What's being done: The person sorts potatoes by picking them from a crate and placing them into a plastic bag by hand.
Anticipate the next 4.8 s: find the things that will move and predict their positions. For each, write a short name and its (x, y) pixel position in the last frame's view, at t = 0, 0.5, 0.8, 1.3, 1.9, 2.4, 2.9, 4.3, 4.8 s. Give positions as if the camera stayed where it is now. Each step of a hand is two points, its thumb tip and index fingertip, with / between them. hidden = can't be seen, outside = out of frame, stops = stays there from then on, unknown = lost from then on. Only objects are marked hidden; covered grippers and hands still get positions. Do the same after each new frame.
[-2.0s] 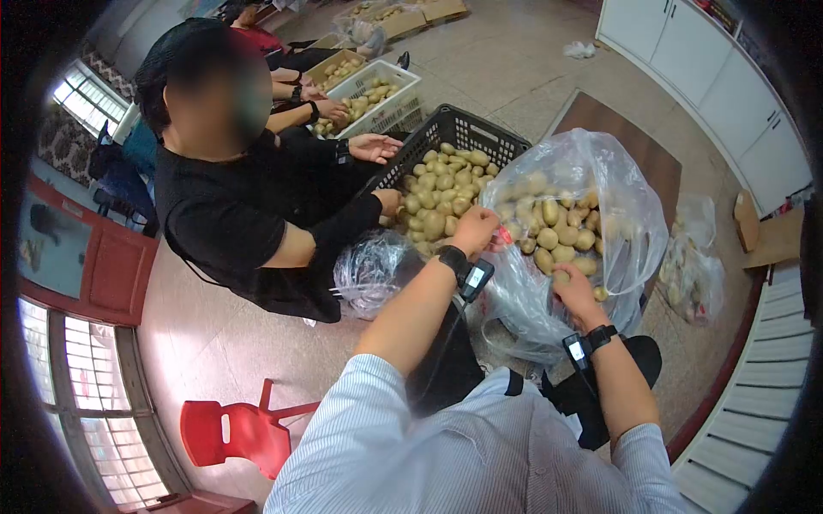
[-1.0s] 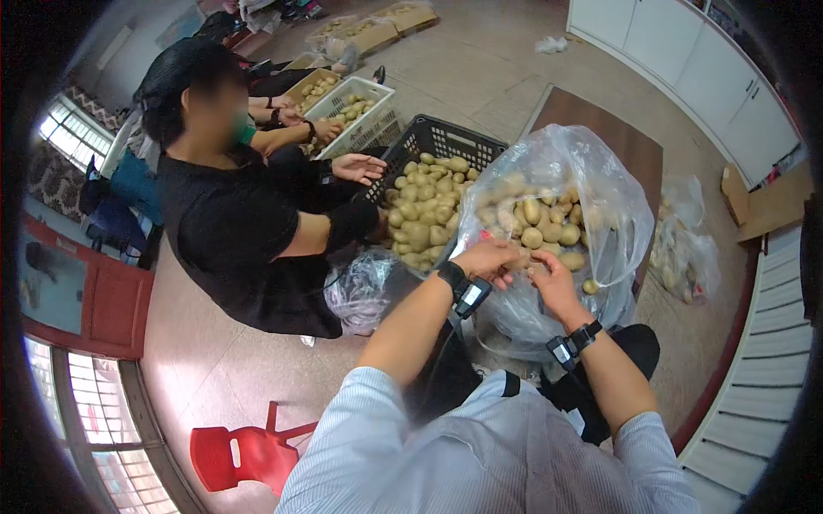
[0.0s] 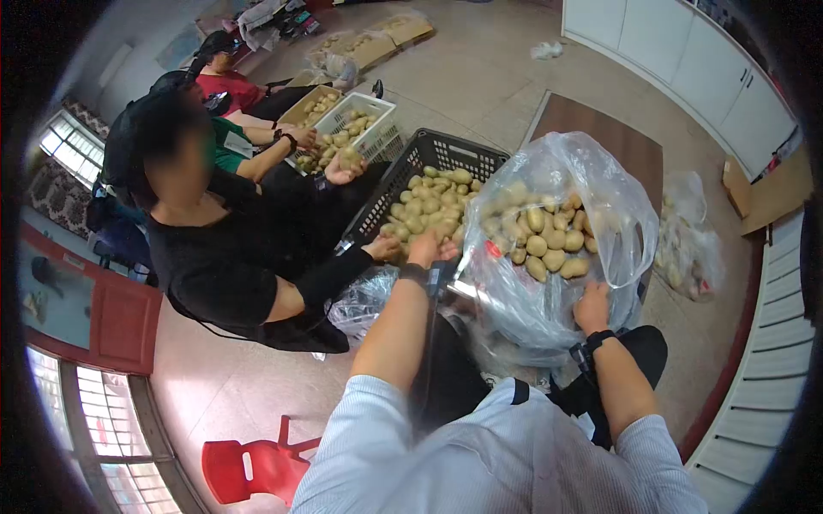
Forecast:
small round yellow potato: (581, 293) (574, 293) (568, 292) (558, 289) (512, 264) (456, 232) hidden hidden hidden
left hand: (434, 227)/(444, 231) (423, 235)/(428, 233) (416, 234)/(422, 235) (428, 227)/(430, 229) (503, 241)/(508, 256) (451, 224)/(451, 225) (466, 235)/(459, 242) (537, 303)/(522, 301) (544, 303)/(534, 303)
right hand: (585, 300)/(589, 289) (572, 298)/(576, 290) (568, 292)/(568, 288) (555, 289)/(554, 283) (515, 258)/(509, 265) (531, 303)/(540, 295) (554, 322)/(560, 322) (610, 260)/(624, 270) (623, 268)/(621, 271)

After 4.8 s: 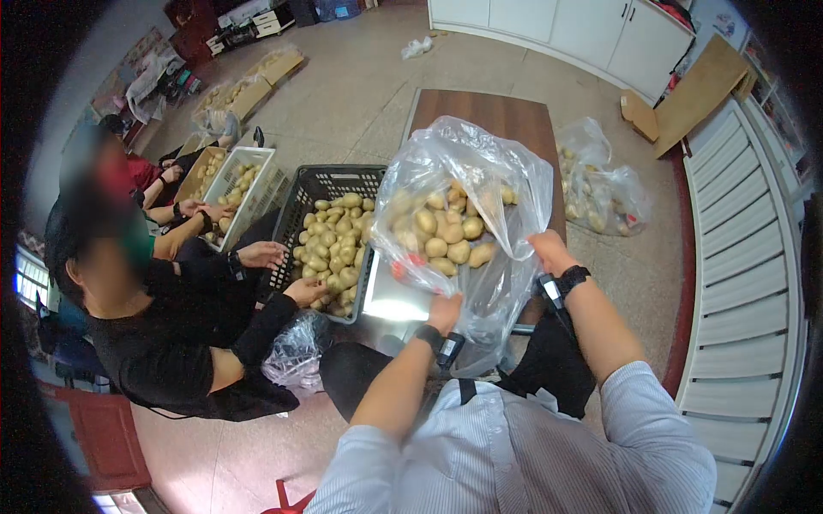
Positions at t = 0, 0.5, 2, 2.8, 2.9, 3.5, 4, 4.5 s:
large clear plastic bag of potatoes: (463, 231) (474, 241) (468, 241) (464, 235) (464, 235) (464, 244) (473, 244) (462, 249)
left hand: (462, 297)/(454, 300) (465, 297)/(452, 304) (433, 280)/(432, 266) (375, 240)/(363, 230) (376, 244)/(364, 235) (395, 269)/(375, 248) (408, 271)/(383, 250) (417, 284)/(420, 281)
right hand: (528, 238)/(528, 241) (568, 246)/(563, 241) (465, 231)/(483, 225) (499, 142)/(504, 145) (503, 147)/(509, 149) (495, 200)/(501, 191) (483, 306)/(486, 283) (441, 333)/(441, 302)

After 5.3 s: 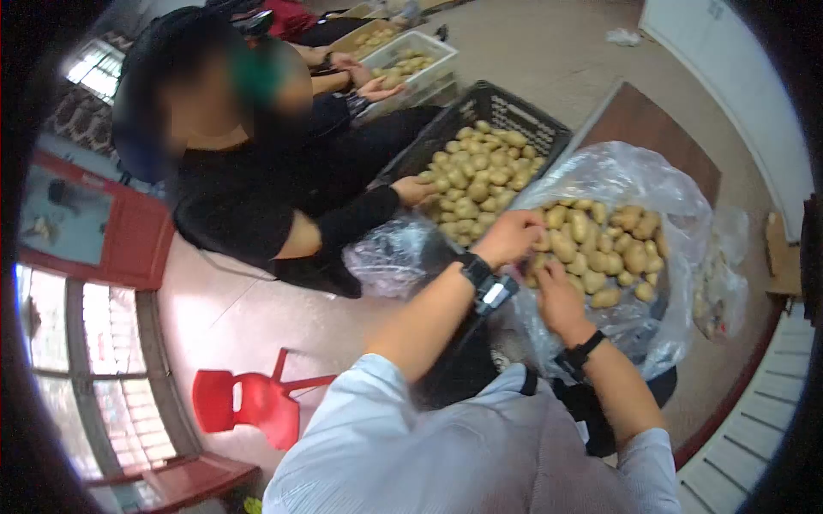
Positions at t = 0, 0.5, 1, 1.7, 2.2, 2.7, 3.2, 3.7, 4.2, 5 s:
oval yellow potato: (534, 276) (534, 276) (534, 276) (547, 273) (555, 270) (560, 259) (547, 249) (523, 210) (492, 201) hidden
left hand: (540, 231)/(542, 233) (543, 220)/(544, 221) (534, 216)/(536, 221) (538, 212)/(537, 217) (543, 217)/(540, 223) (537, 217)/(534, 225) (556, 233)/(554, 238) (507, 194)/(512, 197) (474, 187)/(483, 192) (494, 193)/(495, 200)
right hand: (544, 290)/(538, 275) (530, 278)/(530, 270) (537, 289)/(533, 277) (539, 284)/(535, 271) (551, 280)/(557, 256) (564, 267)/(570, 243) (554, 241)/(546, 241) (578, 272)/(585, 260) (566, 272)/(576, 249) (568, 266)/(582, 245)

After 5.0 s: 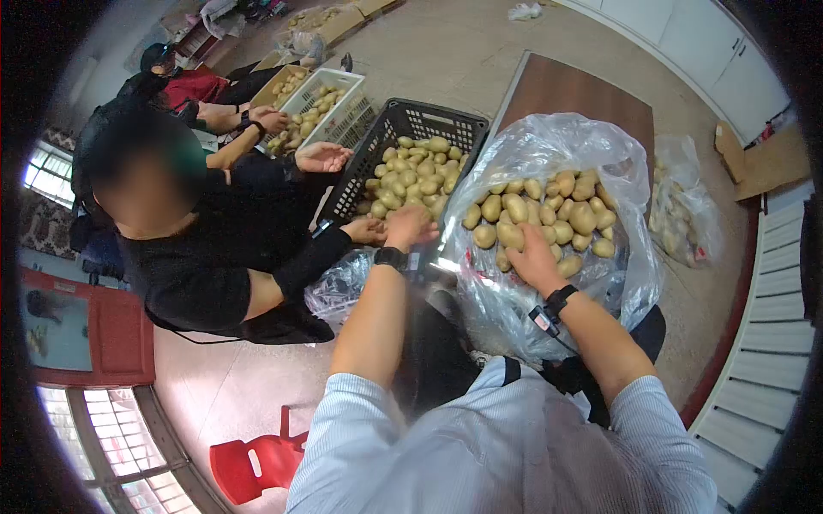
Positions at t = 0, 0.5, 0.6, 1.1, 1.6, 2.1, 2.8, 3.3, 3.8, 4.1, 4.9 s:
large oblong tan potato: (511, 236) (477, 251) (478, 246) (467, 219) (424, 209) (403, 219) hidden hidden hidden hidden hidden
oval tan potato: (503, 258) (503, 258) (503, 258) (503, 258) hidden hidden (506, 260) (482, 238) (479, 239) (447, 216) hidden
left hand: (422, 204)/(426, 210) (475, 226)/(476, 229) (478, 226)/(481, 232) (461, 208)/(466, 211) (414, 199)/(419, 202) (409, 227)/(398, 223) (416, 211)/(418, 209) (467, 219)/(468, 223) (478, 230)/(480, 233) (452, 222)/(452, 216) (423, 226)/(409, 225)
right hand: (513, 250)/(521, 225) (486, 248)/(479, 263) (488, 240)/(479, 259) (514, 229)/(510, 234) (507, 270)/(501, 253) (508, 272)/(506, 265) (517, 266)/(508, 252) (489, 241)/(489, 225) (491, 250)/(495, 239) (518, 273)/(522, 257) (537, 281)/(533, 270)

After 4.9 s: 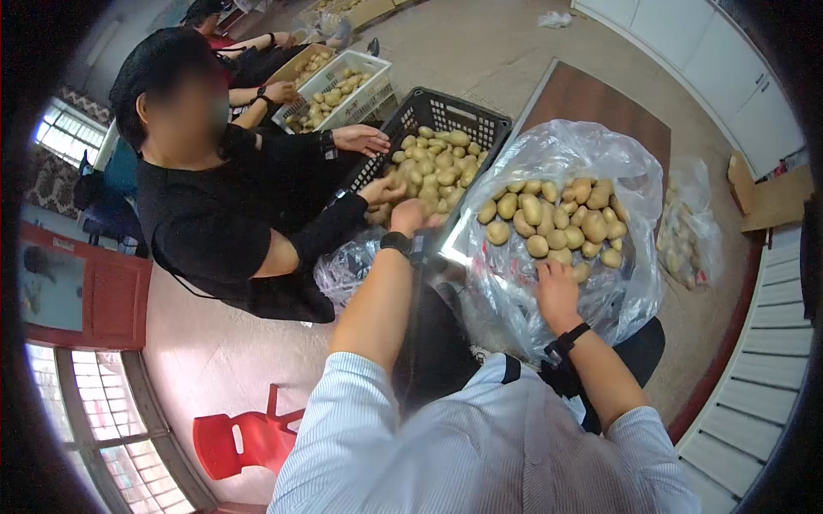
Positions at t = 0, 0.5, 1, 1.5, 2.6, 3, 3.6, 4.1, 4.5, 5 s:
oval brownish potato: (541, 265) (541, 265) (569, 274) (559, 256) hidden hidden hidden hidden hidden hidden
left hand: (439, 215)/(425, 212) (434, 214)/(419, 216) (447, 219)/(438, 214) (481, 213)/(480, 215) (446, 221)/(438, 216) (570, 277)/(569, 281) (576, 298)/(560, 281) (573, 297)/(566, 294) (498, 205)/(502, 211) (486, 194)/(485, 192)
right hand: (545, 281)/(543, 271) (546, 289)/(544, 273) (537, 275)/(533, 269) (512, 258)/(503, 255) (537, 234)/(531, 238) (576, 198)/(572, 197) (558, 219)/(561, 207) (557, 215)/(557, 209) (525, 245)/(521, 241) (474, 283)/(476, 271)

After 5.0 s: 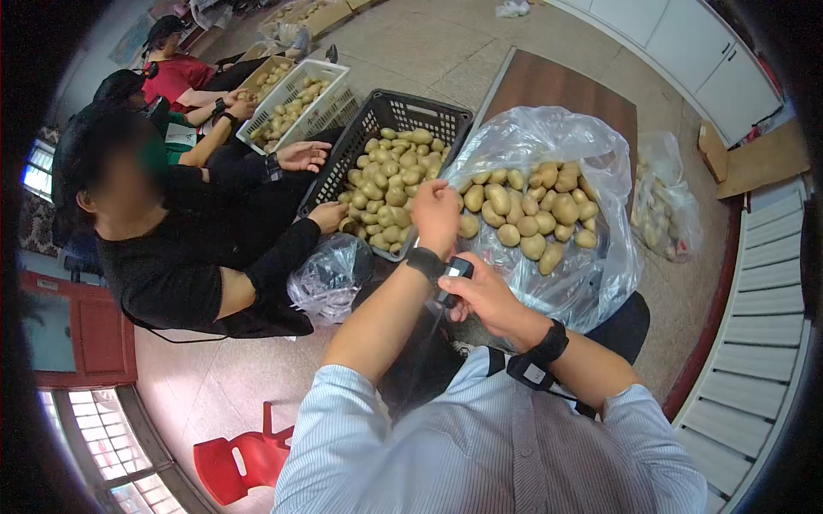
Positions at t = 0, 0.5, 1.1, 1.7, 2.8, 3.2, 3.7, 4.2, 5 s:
long tan potato: (552, 258) (552, 258) (549, 251) (556, 246) (491, 234) (454, 199) (410, 196) hidden hidden
round yellowish potato: (527, 226) (527, 226) (527, 226) (527, 226) (527, 226) (527, 226) (527, 226) (529, 232) (507, 241)
left hand: (449, 189)/(447, 186) (464, 193)/(463, 189) (428, 189)/(430, 190) (445, 194)/(449, 196) (489, 216)/(490, 220) (444, 188)/(448, 189) (414, 200)/(400, 195) (405, 211)/(384, 212) (409, 205)/(411, 204)
right hand: (443, 280)/(445, 267) (440, 292)/(447, 269) (542, 261)/(556, 243) (550, 257)/(561, 238) (501, 227)/(496, 227) (528, 243)/(536, 229) (526, 247)/(526, 222) (526, 246)/(531, 226) (503, 251)/(510, 230)

